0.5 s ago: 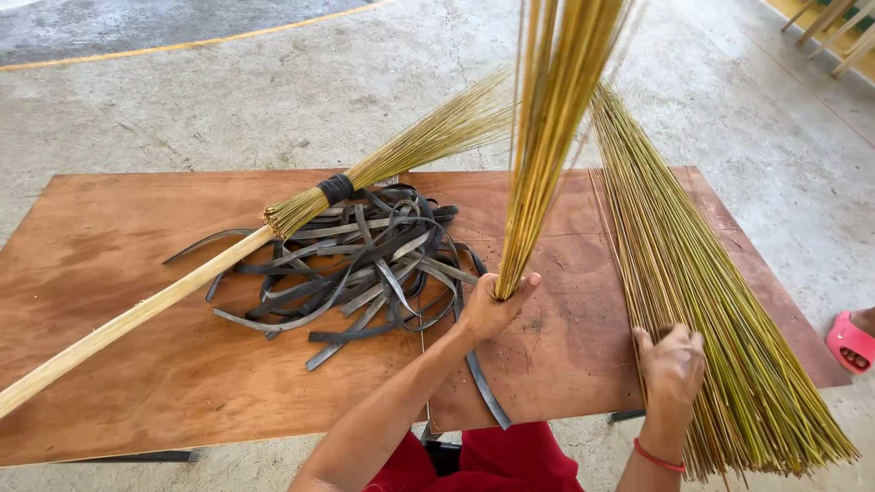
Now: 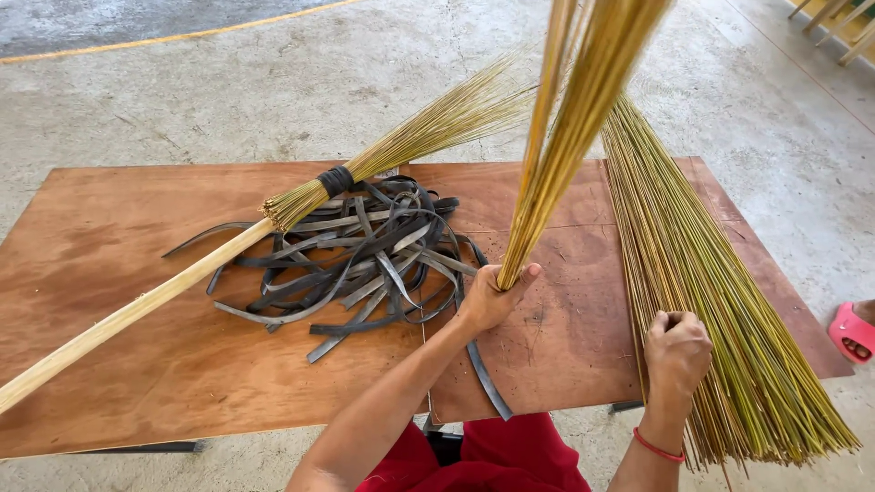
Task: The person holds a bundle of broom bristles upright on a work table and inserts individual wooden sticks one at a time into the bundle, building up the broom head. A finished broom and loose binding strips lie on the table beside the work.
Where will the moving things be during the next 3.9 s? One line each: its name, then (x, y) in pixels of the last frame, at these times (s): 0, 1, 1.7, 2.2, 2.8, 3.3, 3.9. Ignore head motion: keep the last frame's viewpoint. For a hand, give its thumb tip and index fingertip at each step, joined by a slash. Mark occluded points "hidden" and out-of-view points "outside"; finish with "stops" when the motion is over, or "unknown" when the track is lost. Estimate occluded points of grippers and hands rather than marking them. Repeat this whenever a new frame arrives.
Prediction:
gathered bundle of yellow broom bristles: (561, 144) (543, 143) (538, 143) (537, 145) (548, 143) (562, 143) (558, 148)
few thin broom sticks: hidden (746, 188) (777, 227) (765, 186) (692, 181) (624, 165) hidden
left hand: (538, 269)/(515, 299) (540, 265)/(531, 295) (539, 268)/(535, 293) (539, 266)/(533, 291) (540, 269)/(534, 292) (544, 279)/(545, 278) (546, 280)/(541, 284)
right hand: (659, 314)/(668, 323) (706, 284)/(702, 289) (729, 279)/(732, 276) (674, 286)/(678, 282) (619, 291)/(621, 285) (540, 297)/(543, 284) (525, 304)/(527, 290)

